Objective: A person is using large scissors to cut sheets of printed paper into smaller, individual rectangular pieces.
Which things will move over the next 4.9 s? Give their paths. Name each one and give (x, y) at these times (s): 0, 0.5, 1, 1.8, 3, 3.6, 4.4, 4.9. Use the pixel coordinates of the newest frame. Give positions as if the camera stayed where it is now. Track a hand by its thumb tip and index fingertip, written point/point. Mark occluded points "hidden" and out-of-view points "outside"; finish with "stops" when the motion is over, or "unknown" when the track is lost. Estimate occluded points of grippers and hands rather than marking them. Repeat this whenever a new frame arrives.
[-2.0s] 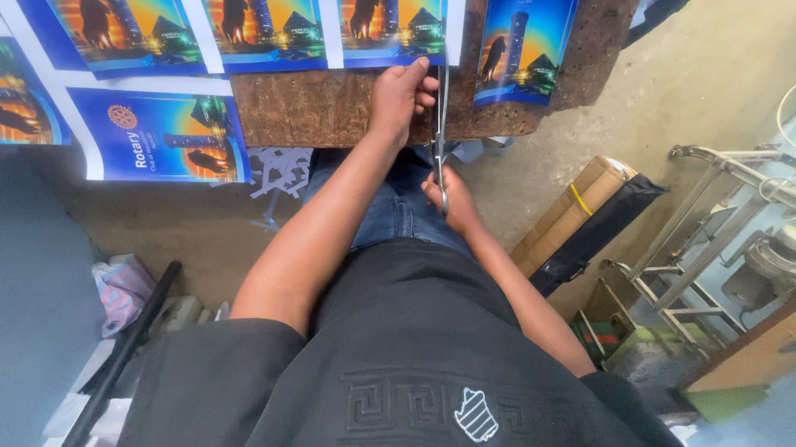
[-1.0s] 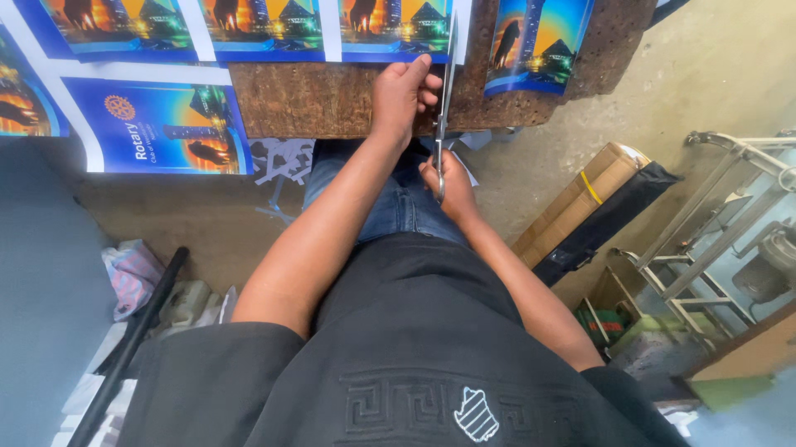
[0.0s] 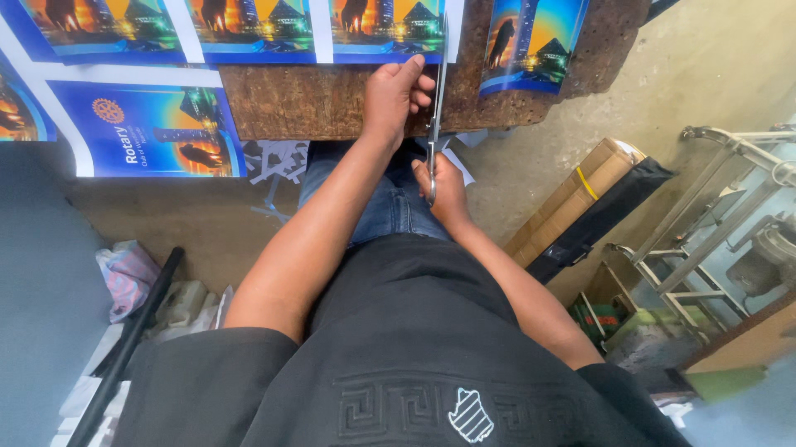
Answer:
large metal scissors: (434, 128) (437, 113) (437, 111) (441, 89) (444, 61) (445, 45) (448, 22) (446, 17)
printed sheet with a row of blue Rotary flyers: (256, 29) (256, 29) (254, 23) (252, 15) (248, 13) stops
left hand: (420, 56)/(424, 79) (420, 59)/(421, 83) (420, 59)/(421, 84) (421, 62)/(407, 94) (421, 66)/(407, 101) stops
right hand: (416, 163)/(424, 177) (416, 149)/(426, 162) (418, 146)/(426, 160) (413, 124)/(429, 140) (413, 82)/(427, 107) (413, 64)/(430, 92) (416, 35)/(431, 62) (412, 36)/(430, 62)

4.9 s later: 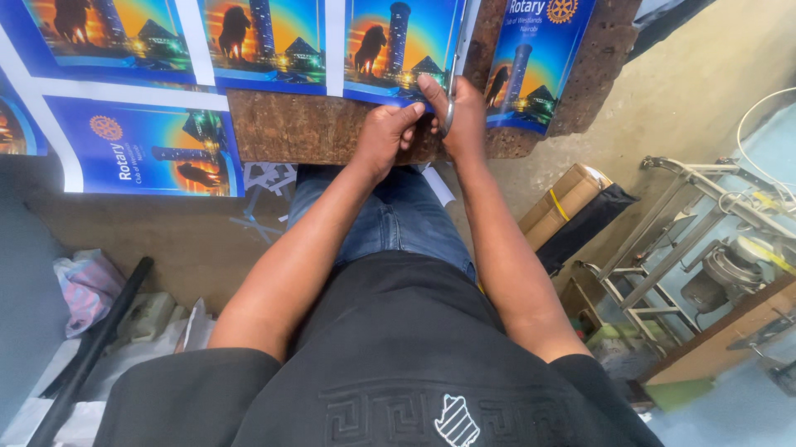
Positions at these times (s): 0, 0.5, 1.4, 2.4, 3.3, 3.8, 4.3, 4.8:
large metal scissors: (454, 62) (456, 58) (537, 187) (481, 201) (407, 183) (377, 160) (372, 153) (371, 154)
printed sheet with a row of blue Rotary flyers: (266, 43) (265, 41) (262, 4) outside outside (299, 11) (300, 35) (298, 42)
long white paper strip: hidden hidden (455, 59) (353, 147) (346, 148) stops
left hand: (421, 105)/(407, 136) (420, 104)/(409, 135) (418, 184)/(434, 148) (315, 136)/(293, 97) (308, 122)/(313, 83) (339, 104)/(346, 101) (355, 83)/(359, 100) (353, 85)/(360, 99)
right hand: (422, 77)/(436, 101) (424, 73)/(434, 96) (504, 219)/(513, 229) (467, 247)/(482, 247) (391, 215)/(400, 229) (357, 197)/(367, 208) (348, 192)/(363, 203) (348, 190)/(362, 201)

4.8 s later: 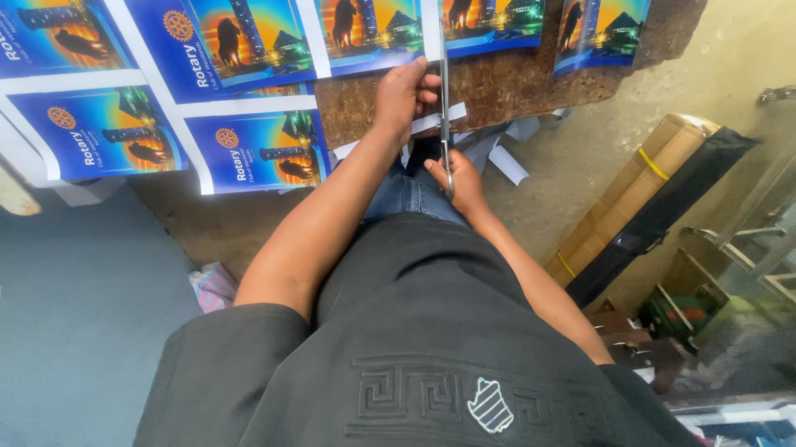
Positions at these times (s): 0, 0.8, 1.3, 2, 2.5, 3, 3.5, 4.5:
large metal scissors: (445, 124) (443, 127) (443, 114) (443, 114) (442, 99) (439, 98) (439, 90) (438, 79)
left hand: (422, 59)/(429, 72) (422, 59)/(424, 74) (422, 61)/(425, 77) (422, 61)/(425, 88) (421, 63)/(420, 90) (419, 66)/(417, 92) (417, 68)/(415, 96) (391, 60)/(400, 92)
right hand: (427, 163)/(441, 173) (431, 165)/(439, 174) (427, 151)/(438, 161) (428, 151)/(439, 161) (425, 138)/(437, 148) (422, 137)/(434, 146) (422, 127)/(432, 137) (420, 118)/(429, 128)

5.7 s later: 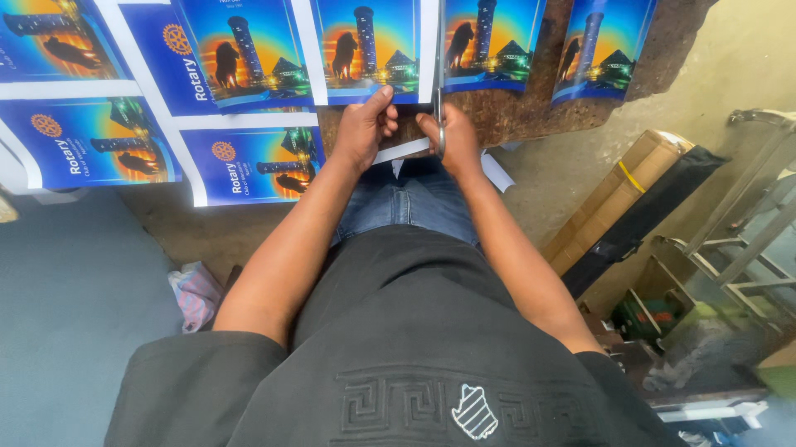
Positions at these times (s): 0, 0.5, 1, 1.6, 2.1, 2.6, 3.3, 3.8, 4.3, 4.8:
large metal scissors: (440, 84) (440, 79) (440, 69) (438, 56) (438, 41) (457, 70) (530, 125) (515, 158) (451, 180) (435, 188)
printed sheet with a row of blue Rotary flyers: (363, 47) (356, 46) (341, 45) (314, 41) (306, 38) (309, 32) (346, 47) (296, 76) (306, 88) (295, 89)
left hand: (392, 86)/(395, 110) (391, 87)/(394, 109) (390, 88)/(393, 110) (388, 90)/(392, 110) (388, 89)/(392, 111) (390, 84)/(396, 106) (432, 91)/(439, 110) (387, 111)/(398, 123) (389, 117)/(401, 131) (379, 114)/(390, 134)
right hand: (415, 116)/(428, 127) (417, 111)/(427, 121) (420, 106)/(427, 110) (425, 86)/(428, 98) (427, 77)/(427, 85) (434, 101)/(448, 115) (506, 164)/(516, 172) (508, 203)/(516, 203) (452, 225)/(457, 223) (436, 239)/(441, 235)

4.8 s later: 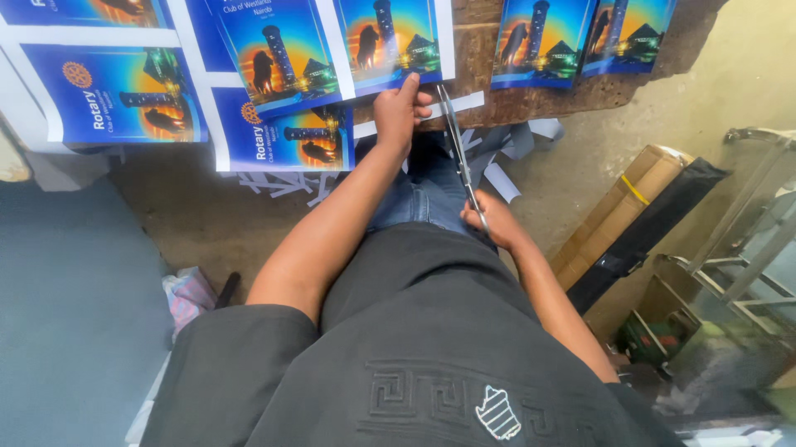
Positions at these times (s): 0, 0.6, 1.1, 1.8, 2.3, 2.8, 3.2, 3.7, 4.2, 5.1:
large metal scissors: (463, 161) (450, 134) (449, 134) (448, 133) (448, 134) (448, 135) (447, 134) (446, 122) (444, 120) (443, 105)
printed sheet with a row of blue Rotary flyers: (336, 45) (341, 53) stops
right hand: (462, 213)/(466, 211) (438, 178)/(445, 179) (437, 177)/(444, 179) (437, 176)/(443, 180) (436, 173)/(443, 182) (433, 173)/(443, 184) (431, 171)/(442, 182) (431, 158)/(442, 170) (429, 155)/(439, 167) (424, 133)/(439, 147)

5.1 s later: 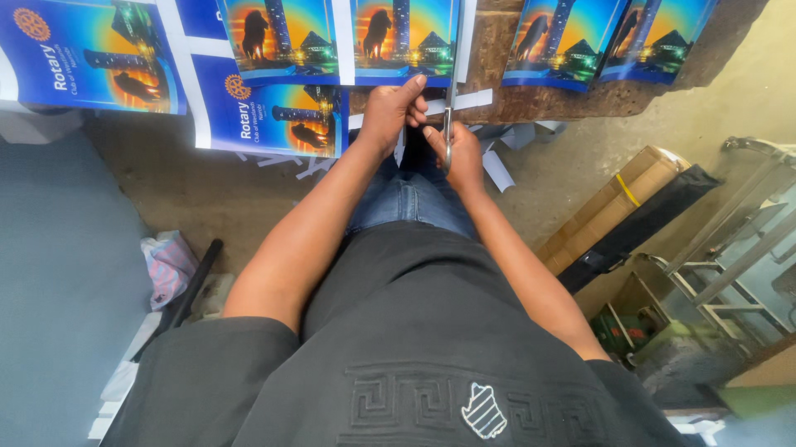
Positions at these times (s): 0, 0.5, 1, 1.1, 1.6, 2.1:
large metal scissors: (450, 99) (453, 86) (452, 71) (453, 70) (451, 65) (457, 49)
left hand: (423, 76)/(425, 105) (423, 78)/(405, 111) (422, 78)/(406, 112) stops
right hand: (427, 128)/(441, 144) (426, 112)/(438, 129) (426, 95)/(435, 112) (427, 90)/(436, 106) (422, 83)/(439, 109) (425, 68)/(442, 92)

